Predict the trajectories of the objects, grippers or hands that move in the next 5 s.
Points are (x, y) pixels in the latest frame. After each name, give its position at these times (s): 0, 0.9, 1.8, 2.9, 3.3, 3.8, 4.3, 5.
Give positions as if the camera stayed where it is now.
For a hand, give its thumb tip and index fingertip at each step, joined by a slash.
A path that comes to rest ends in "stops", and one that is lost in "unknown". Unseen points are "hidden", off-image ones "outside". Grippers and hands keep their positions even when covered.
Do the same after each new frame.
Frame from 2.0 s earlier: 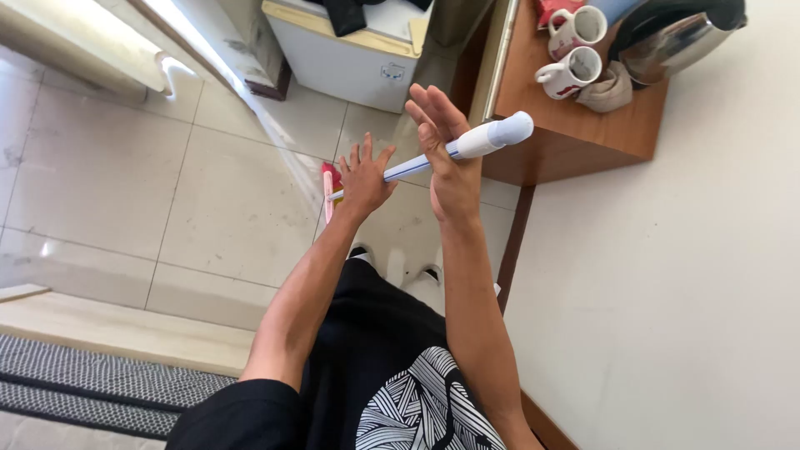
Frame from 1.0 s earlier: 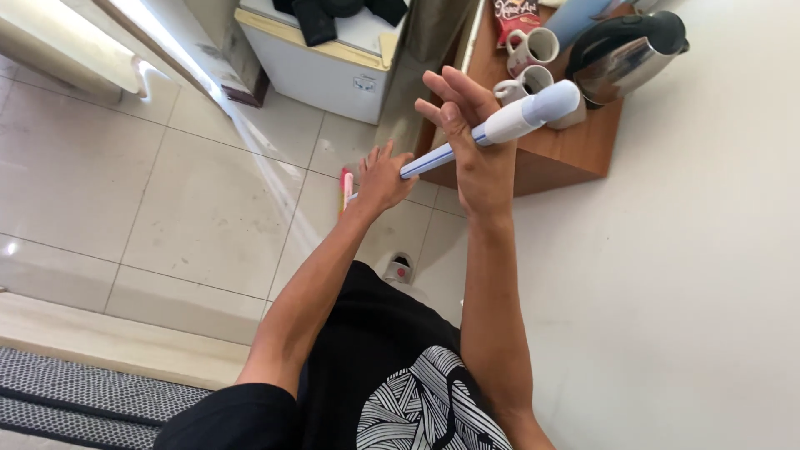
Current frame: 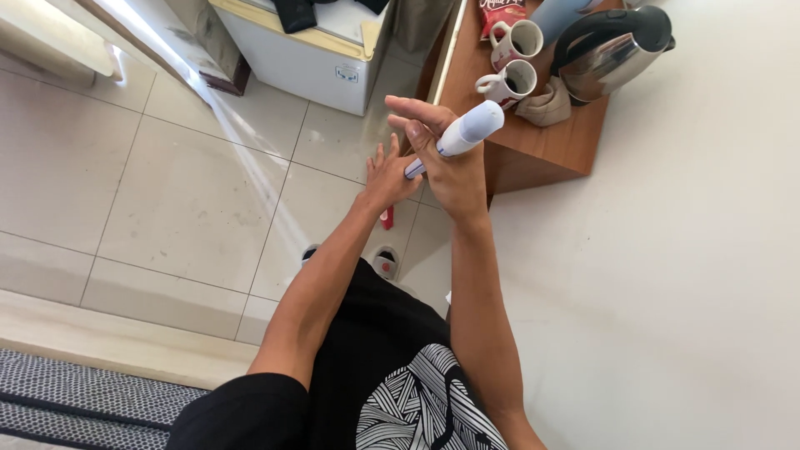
broom with pink head and pale blue handle: (414, 169) (326, 172) (313, 175) (408, 180) (411, 169) (369, 166) (320, 164) (347, 148)
left hand: (420, 179)/(429, 153) (332, 182)/(335, 157) (324, 186)/(324, 162) (417, 183)/(414, 161) (410, 180)/(409, 151) (374, 183)/(369, 152) (332, 181)/(325, 151) (359, 173)/(355, 144)
right hand: (411, 121)/(402, 107) (329, 129)/(323, 108) (297, 130)/(295, 99) (392, 125)/(383, 98) (418, 109)/(413, 85) (365, 109)/(362, 84) (314, 107)/(312, 84) (338, 78)/(338, 56)

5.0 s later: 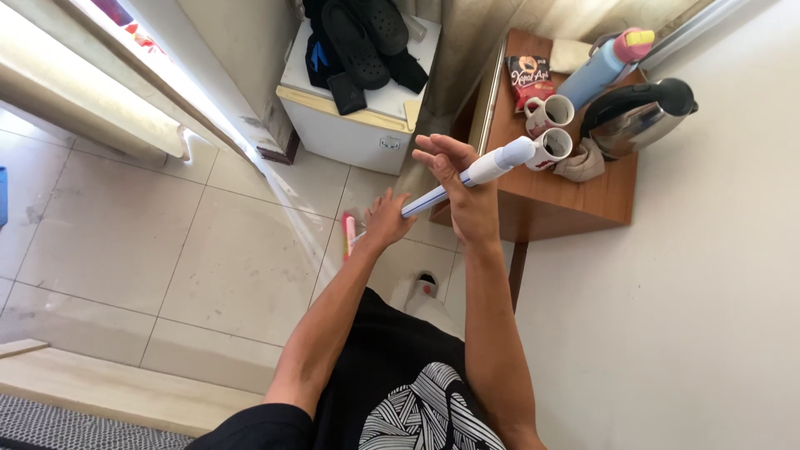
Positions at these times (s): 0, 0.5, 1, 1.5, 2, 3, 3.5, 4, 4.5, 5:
broom with pink head and pale blue handle: (416, 205) (446, 183) (461, 184) (456, 182) (445, 203) (466, 208) (445, 213) (423, 210) (434, 188) (436, 187)
left hand: (415, 222)/(409, 194) (449, 194)/(446, 182) (448, 166)/(437, 170) (452, 186)/(446, 179) (431, 212)/(435, 201) (464, 211)/(465, 185) (438, 221)/(443, 199) (417, 220)/(415, 189) (432, 191)/(428, 164) (426, 179)/(423, 164)
right hand: (437, 160)/(435, 140) (458, 160)/(456, 128) (467, 183)/(447, 174) (474, 162)/(463, 148) (474, 169)/(470, 149) (486, 168)/(484, 150) (466, 173)/(461, 156) (454, 167)/(452, 148) (442, 170)/(435, 150) (432, 194)/(415, 184)

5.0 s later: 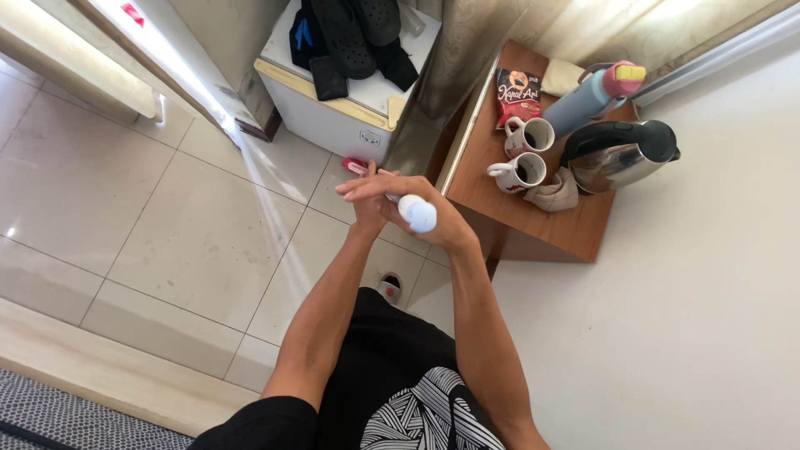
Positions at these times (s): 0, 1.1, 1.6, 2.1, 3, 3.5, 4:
broom with pink head and pale blue handle: (395, 199) (379, 212) (369, 205) (353, 214) (358, 210) (379, 210) (375, 222)
left hand: (396, 186)/(394, 170) (379, 217)/(379, 210) (375, 198)/(366, 180) (357, 198)/(337, 179) (366, 214)/(363, 207) (392, 210)/(385, 194) (378, 227)/(386, 221)
right hand: (371, 211)/(350, 199) (374, 200)/(366, 172) (340, 224)/(324, 198) (316, 240)/(292, 215) (348, 202)/(341, 165) (340, 204)/(326, 186) (361, 190)/(356, 177)

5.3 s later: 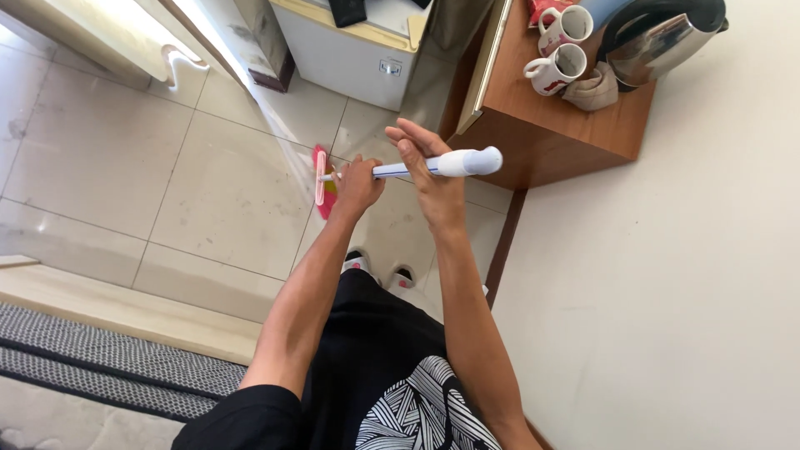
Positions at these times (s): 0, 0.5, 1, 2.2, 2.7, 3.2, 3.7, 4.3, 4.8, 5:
broom with pink head and pale blue handle: (386, 171) (415, 175) (416, 196) (267, 184) (262, 187) (300, 180) (364, 183) (346, 184) (280, 169) (257, 162)
left hand: (383, 178)/(383, 168) (407, 182)/(404, 169) (424, 202)/(424, 188) (289, 196)/(293, 177) (282, 193)/(283, 179) (321, 185)/(325, 177) (386, 197)/(387, 192) (365, 199)/(369, 196) (310, 187)/(319, 180) (288, 179)/(299, 170)
right hand: (403, 144)/(403, 122) (450, 148)/(442, 118) (402, 145)/(401, 115) (230, 150)/(241, 121) (228, 161)/(241, 129) (273, 132)/(284, 94) (319, 124)/(337, 83) (301, 132)/(317, 96) (198, 114)/(218, 79) (178, 109)/(195, 71)

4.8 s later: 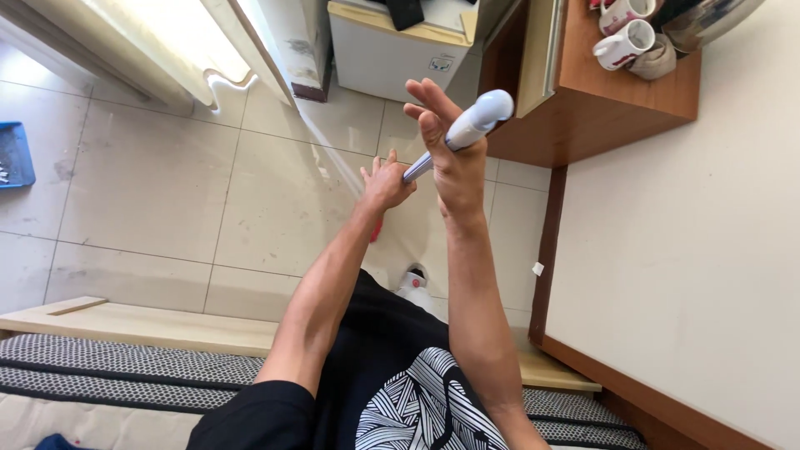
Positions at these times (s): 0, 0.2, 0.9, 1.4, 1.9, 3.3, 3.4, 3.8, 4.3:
broom with pink head and pale blue handle: (416, 169) (394, 164) (342, 155) (360, 152) (429, 144) (437, 136) (424, 134) (375, 122) (316, 121)
left hand: (410, 186)/(415, 179) (389, 181)/(396, 171) (346, 173)/(350, 163) (360, 170)/(363, 160) (417, 167)/(420, 166) (425, 161)/(426, 161) (414, 158)/(414, 157) (374, 150)/(374, 150) (318, 146)/(323, 144)
right hand: (424, 118)/(428, 84) (404, 115)/(407, 80) (346, 108)/(348, 75) (383, 95)/(384, 64) (480, 74)/(473, 42) (453, 74)/(450, 54) (434, 67)/(431, 48) (373, 48)/(371, 25) (316, 59)/(312, 38)

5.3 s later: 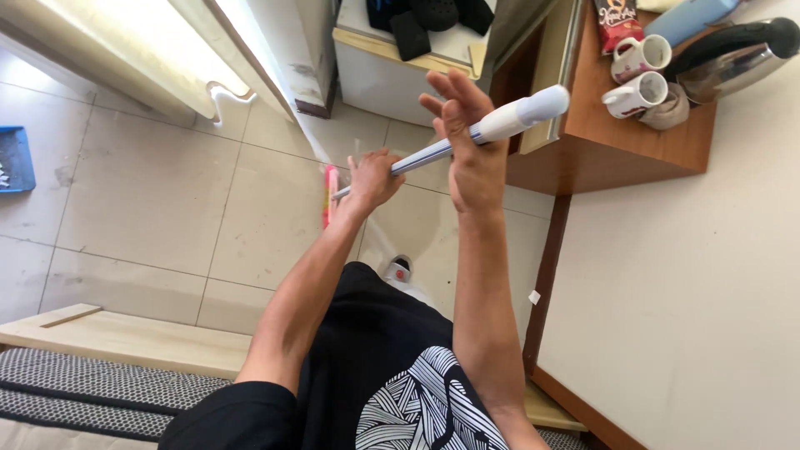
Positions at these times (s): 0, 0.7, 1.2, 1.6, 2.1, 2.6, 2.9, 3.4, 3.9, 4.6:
broom with pink head and pale blue handle: (405, 164) (515, 172) (518, 175) (471, 164) (405, 153) (342, 140) (320, 135) (291, 131) (276, 135) (354, 122)
left hand: (402, 178)/(404, 163) (504, 185)/(498, 183) (499, 190)/(496, 188) (459, 180)/(461, 176) (407, 169)/(407, 164) (354, 163)/(355, 154) (337, 155)/(337, 151) (305, 152)/(314, 148) (284, 152)/(292, 149) (351, 139)/(354, 135)
right hand: (449, 106)/(453, 74) (554, 119)/(552, 97) (578, 124)/(575, 106) (527, 115)/(530, 98) (422, 99)/(427, 78) (332, 80)/(338, 53) (298, 69)/(304, 41) (264, 66)/(263, 45) (270, 83)/(265, 70) (390, 59)/(386, 46)

